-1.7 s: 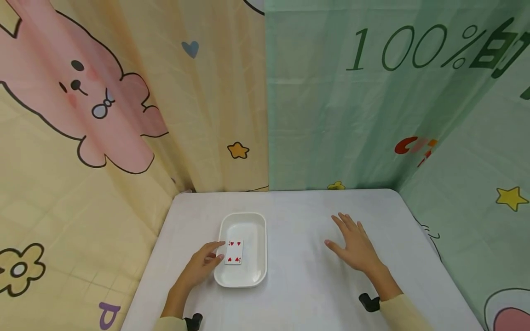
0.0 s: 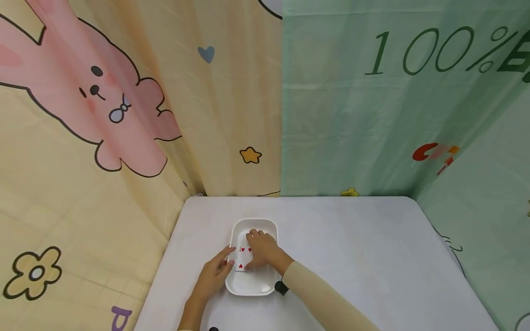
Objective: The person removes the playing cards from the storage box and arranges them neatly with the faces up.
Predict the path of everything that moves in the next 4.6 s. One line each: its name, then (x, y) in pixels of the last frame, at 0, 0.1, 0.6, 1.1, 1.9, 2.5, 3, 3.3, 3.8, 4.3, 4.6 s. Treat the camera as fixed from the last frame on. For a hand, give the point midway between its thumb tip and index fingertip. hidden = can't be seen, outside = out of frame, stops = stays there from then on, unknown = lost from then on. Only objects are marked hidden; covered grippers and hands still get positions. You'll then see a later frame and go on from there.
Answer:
four of hearts playing card: (244, 257) (244, 257) (243, 256) (244, 258) (247, 253) (265, 241) (289, 236) (299, 239) (301, 244) stops
right hand: (243, 254) (243, 254) (242, 257) (243, 261) (246, 255) (263, 242) (288, 238) (298, 241) (301, 245) (300, 245) (299, 240)

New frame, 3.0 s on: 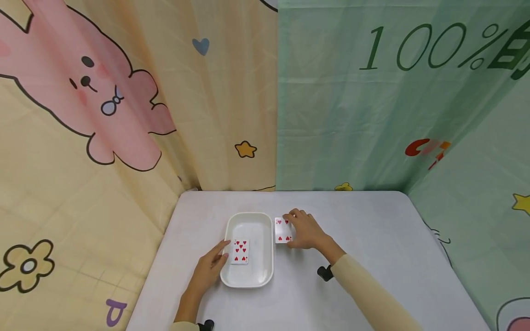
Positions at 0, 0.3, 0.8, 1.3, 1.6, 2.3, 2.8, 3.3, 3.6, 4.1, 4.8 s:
four of hearts playing card: (283, 230) (293, 232) (295, 237) stops
right hand: (282, 232) (292, 234) (295, 238) (295, 238) (294, 234) (277, 223) (250, 226) (236, 239) (233, 248) (237, 255) (237, 251)

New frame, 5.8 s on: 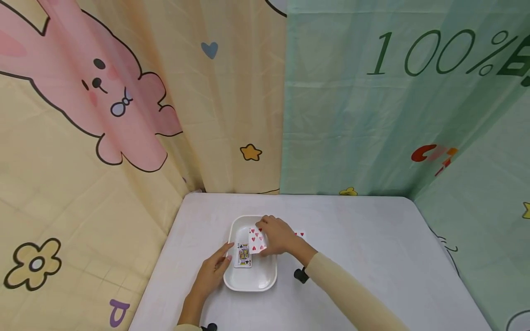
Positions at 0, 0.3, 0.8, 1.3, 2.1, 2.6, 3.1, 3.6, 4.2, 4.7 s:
seven of hearts playing card: (258, 241) (266, 234) (286, 227) (307, 228) (320, 240) stops
right hand: (255, 242) (264, 236) (285, 228) (306, 230) (319, 243) (318, 244) (316, 236) (294, 226) (258, 235) (246, 248)

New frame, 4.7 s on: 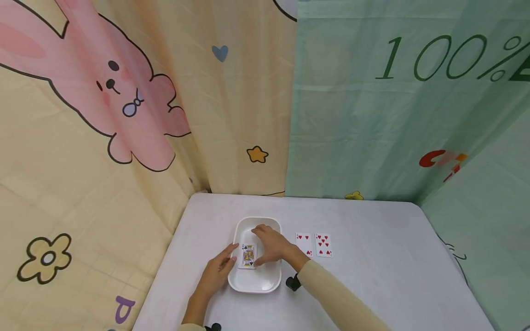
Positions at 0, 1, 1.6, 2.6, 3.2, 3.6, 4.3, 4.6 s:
spade face playing card: (248, 256) (247, 256) (248, 255) (263, 244) (284, 231) (305, 225) (336, 231) (344, 238)
right hand: (250, 249) (244, 258) (243, 258) (259, 246) (281, 233) (302, 227) (335, 234) (342, 240)

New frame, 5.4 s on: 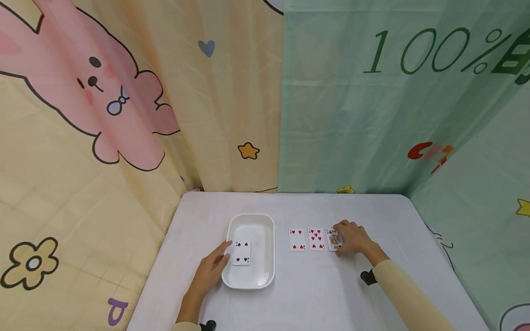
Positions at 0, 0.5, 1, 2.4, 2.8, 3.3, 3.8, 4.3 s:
four of spades playing card: (242, 253) (242, 253) (242, 253) (242, 253) (242, 253) (241, 252) (245, 248) (255, 243)
right hand: (334, 242) (332, 236) (307, 220) (240, 246) (237, 253) (237, 255) (241, 251) (250, 245)

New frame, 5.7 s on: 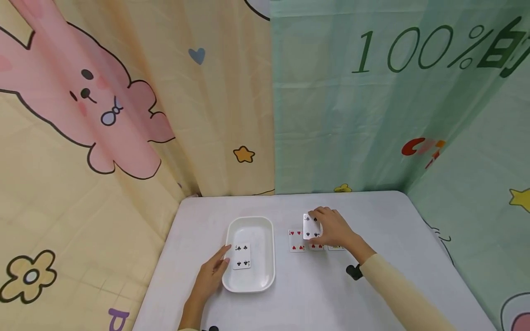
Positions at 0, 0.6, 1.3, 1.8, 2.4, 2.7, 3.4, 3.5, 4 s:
four of spades playing card: (311, 226) (343, 231) (353, 238) stops
right hand: (307, 228) (340, 233) (352, 239) (351, 238) (342, 229) (321, 227) (268, 233) (264, 235) (244, 248)

